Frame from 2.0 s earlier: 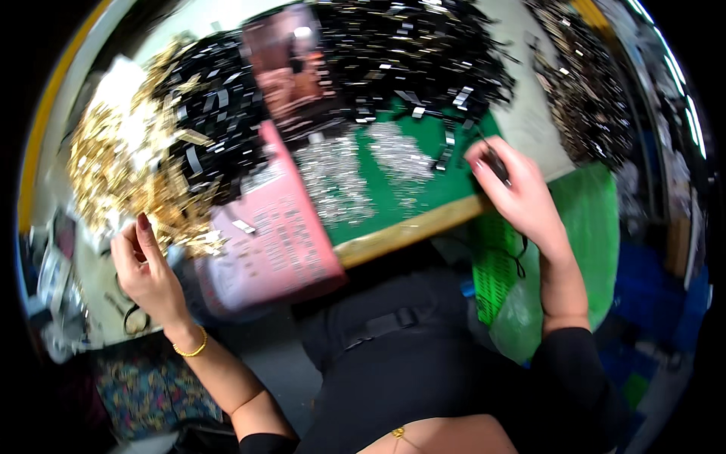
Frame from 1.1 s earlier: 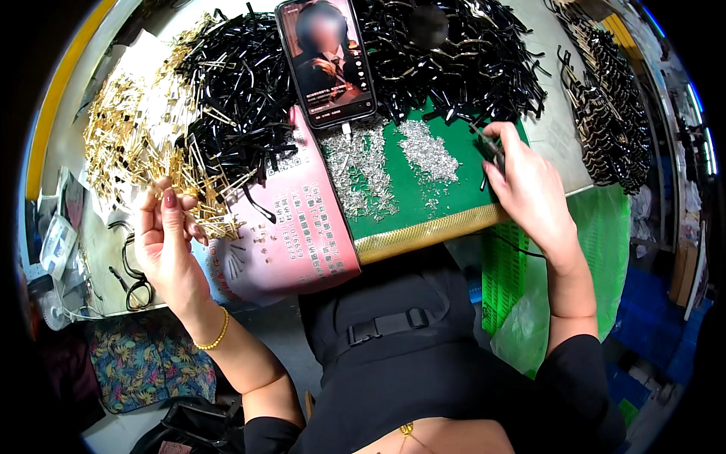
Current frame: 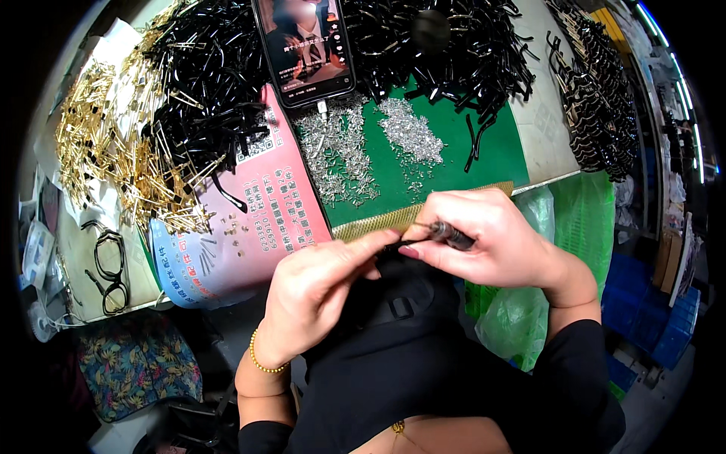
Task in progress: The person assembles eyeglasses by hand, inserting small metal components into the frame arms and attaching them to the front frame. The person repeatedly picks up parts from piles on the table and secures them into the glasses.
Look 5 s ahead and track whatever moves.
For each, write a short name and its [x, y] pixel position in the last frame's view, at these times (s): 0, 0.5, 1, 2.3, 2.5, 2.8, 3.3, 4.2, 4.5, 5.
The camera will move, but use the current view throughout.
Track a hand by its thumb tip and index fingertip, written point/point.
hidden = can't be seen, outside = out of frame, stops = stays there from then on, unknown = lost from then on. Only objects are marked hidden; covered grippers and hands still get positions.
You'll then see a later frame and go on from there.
black electric screwdriver: [451, 236] [444, 260] [450, 204] [473, 266] [427, 230] [240, 207] [384, 188] [430, 271] [445, 188] [538, 233]
black and gold temple arm: [391, 244] [396, 265] [350, 174] [393, 171] [394, 181] [156, 205] [220, 199] [276, 279] [306, 313] [319, 264]
black and gold temple arm: [227, 194] [227, 194] [227, 194] [227, 194] [227, 194] [223, 194] [329, 191] [383, 271] [334, 198] [378, 167]
left hand: [360, 261]/[387, 223] [368, 274]/[399, 233] [345, 227]/[342, 194] [366, 224]/[366, 200] [361, 228]/[367, 202] [167, 220]/[157, 198] [191, 186]/[186, 172] [347, 278]/[363, 256] [330, 225]/[339, 218] [375, 224]/[384, 230]
right hand: [415, 252]/[428, 236] [424, 272]/[436, 257] [456, 208]/[435, 184] [428, 233]/[402, 210] [414, 249]/[405, 202] [256, 224]/[260, 197] [360, 213]/[354, 190] [415, 293]/[405, 263] [424, 205]/[427, 144] [429, 239]/[414, 189]

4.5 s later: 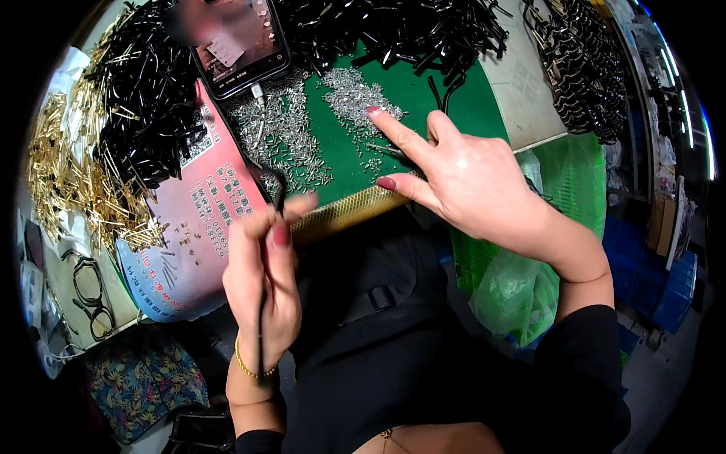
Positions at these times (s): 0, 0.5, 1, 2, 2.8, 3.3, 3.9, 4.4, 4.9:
black electric screwdriver: [411, 162] [525, 207] [412, 172] hidden hidden hidden [445, 251] outside hidden
black and gold temple arm: [262, 323] [272, 267] [305, 266] [239, 281] [235, 276] [241, 268] [353, 279] [171, 293] [176, 313]
black and gold temple arm: [279, 191] [327, 149] [361, 138] [280, 150] [274, 144] [289, 140] [331, 144] [116, 210] [99, 245]
left hand: [274, 223]/[288, 212] [329, 214]/[342, 219] [347, 200]/[353, 204] [287, 211]/[299, 193] [283, 208]/[297, 188] [292, 207]/[304, 185] [307, 211]/[303, 177] [164, 233]/[165, 205] [156, 242]/[139, 214]
right hand: [388, 184]/[384, 115] [399, 223]/[374, 168] [428, 177]/[389, 151] [421, 172]/[384, 144] [417, 172]/[378, 146] [401, 190]/[354, 161] [372, 219]/[355, 186] outside outside

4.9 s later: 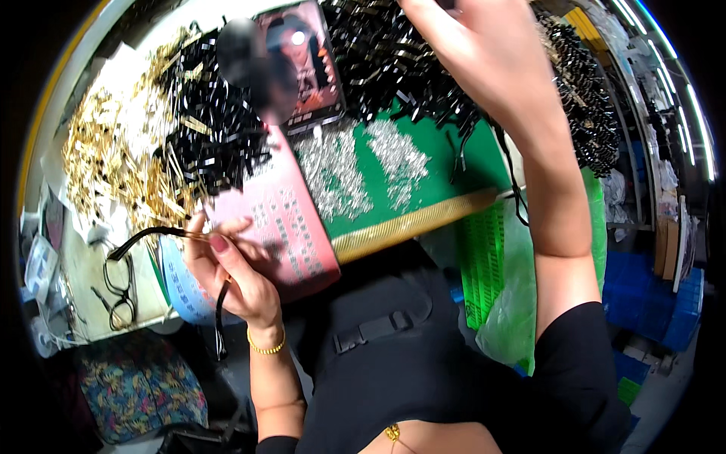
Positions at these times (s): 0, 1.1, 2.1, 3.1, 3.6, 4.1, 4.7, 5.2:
black electric screwdriver: hidden hidden [371, 230] [363, 227] [444, 202] hidden hidden hidden
black and gold temple arm: [220, 306] [169, 256] [247, 225] [259, 222] [259, 211] [149, 193] [226, 262] [286, 303]
black and gold temple arm: [153, 232] [164, 216] [260, 211] [260, 197] [260, 190] [203, 135] [200, 139] [170, 132]
black eyeglass front frame: hidden [293, 245] [313, 291] [312, 296] [312, 291] [283, 234] [282, 233] [276, 198]
left hand: [214, 240]/[199, 213] [221, 221]/[212, 200] [284, 229]/[291, 222] [287, 230]/[289, 219] [284, 230]/[289, 222] [187, 207]/[187, 177] [241, 312]/[237, 309] [296, 277]/[289, 277]
right hand: [413, 57]/[419, 40] [407, 224]/[373, 205] [383, 247]/[327, 238] [369, 242]/[317, 232] [350, 232]/[318, 216] [411, 232]/[376, 213] [413, 230]/[378, 212] [380, 263]/[318, 252]

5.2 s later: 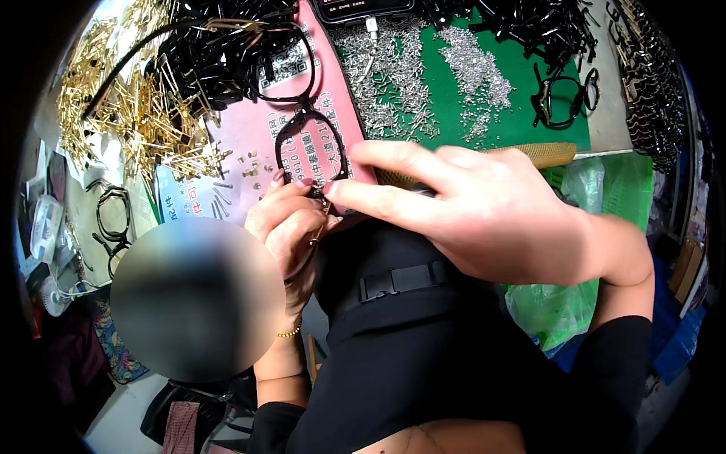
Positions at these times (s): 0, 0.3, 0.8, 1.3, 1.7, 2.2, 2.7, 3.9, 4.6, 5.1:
black electric screwdriver: hidden [536, 170] [536, 167] [521, 155] [444, 172] [460, 186] [603, 120] [550, 158] [528, 203] [512, 150]
black and gold temple arm: [309, 247] [297, 239] [301, 220] [305, 255] hidden hidden hidden hidden hidden hidden
black eyeglass front frame: [304, 109] [309, 110] [307, 106] [308, 105] [308, 355] [107, 266] [111, 232] stops
black and gold temple arm: hidden hidden hidden hidden hidden hidden hidden [468, 184] [465, 216] [418, 128]
left hand: [325, 213]/[315, 215] [322, 214]/[306, 210] [314, 208]/[311, 196] [326, 212]/[315, 209] [271, 322]/[245, 310] [111, 188]/[94, 193] [152, 168]/[149, 165] [441, 218]/[455, 179] [453, 226]/[468, 181] [404, 184]/[404, 145]
right hand: [438, 208]/[360, 187] [430, 197]/[355, 181] [427, 198]/[357, 181] [393, 189]/[350, 170] [418, 188]/[399, 163] [438, 162]/[424, 172] [579, 114]/[572, 104] [491, 160]/[524, 151] [477, 211]/[506, 203] [522, 165]/[511, 131]

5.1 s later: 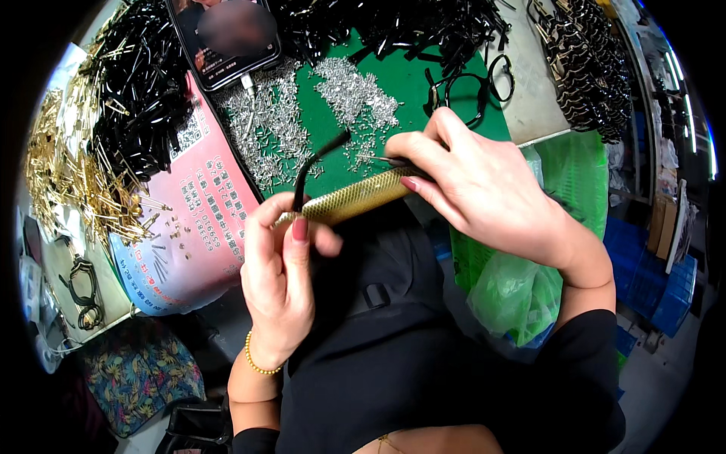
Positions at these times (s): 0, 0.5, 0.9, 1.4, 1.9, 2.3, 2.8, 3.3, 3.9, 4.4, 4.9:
black electric screwdriver: [408, 168] [402, 190] [395, 211] [436, 263] [363, 178] [280, 89] [383, 214] [408, 178] [419, 192] [409, 199] [398, 207]
black and gold temple arm: [304, 170] [299, 151] [305, 140] [326, 154] [90, 259] [131, 280] [225, 312] [320, 318] [347, 298] [311, 261] [310, 197]
black and gold temple arm: hidden hidden hidden hidden hidden [201, 116] [351, 245] [371, 175] [356, 190] [314, 133] [309, 135]
left hand: [298, 225]/[294, 189] [307, 219]/[298, 183] [308, 208]/[314, 187] [304, 225]/[295, 190] [118, 256]/[107, 243] [149, 174]/[138, 183] [249, 251]/[246, 235] [323, 247]/[324, 231] [332, 236]/[331, 224] [321, 205]/[318, 179] [301, 226]/[304, 184]
right hand: [423, 180]/[402, 149] [416, 172]/[377, 150] [375, 218]/[329, 176] [360, 238]/[336, 192] [183, 100]/[162, 88] [248, 134]/[242, 108] [340, 279]/[341, 249] [346, 197]/[361, 183] [392, 200]/[393, 173] [422, 177]/[381, 154] [379, 213]/[337, 175]

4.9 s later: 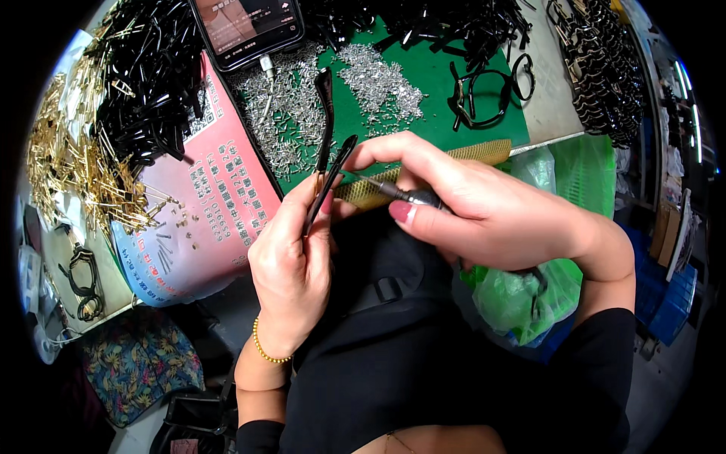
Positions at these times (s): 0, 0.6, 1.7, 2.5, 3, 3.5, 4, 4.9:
black electric screwdriver: [422, 201] [414, 202] [282, 260] hidden hidden [344, 193] [341, 187] [445, 144]
black eyeglass front frame: [499, 90] [499, 90] [247, 267] [246, 209] [285, 265] [286, 272] stops
black and gold temple arm: [327, 187] [364, 195] [189, 203] [123, 220] [204, 159] [212, 165] [243, 170] [230, 162]
black and gold temple arm: [328, 123] [369, 137] [142, 195] [82, 214] [153, 162] [158, 182] [189, 193] [187, 143]
left hand: [317, 217]/[321, 173] [312, 217]/[323, 168] [194, 221]/[201, 195] [149, 186]/[148, 165] [223, 193]/[226, 172] [228, 193]/[234, 183] [228, 197]/[237, 183] [239, 195]/[238, 178]
right hand: [403, 207]/[359, 166] [406, 227]/[390, 158] [295, 275]/[265, 241] [405, 178]/[357, 153] [381, 218]/[295, 201] [363, 210]/[287, 207] [356, 209]/[284, 201] [313, 189]/[273, 166]

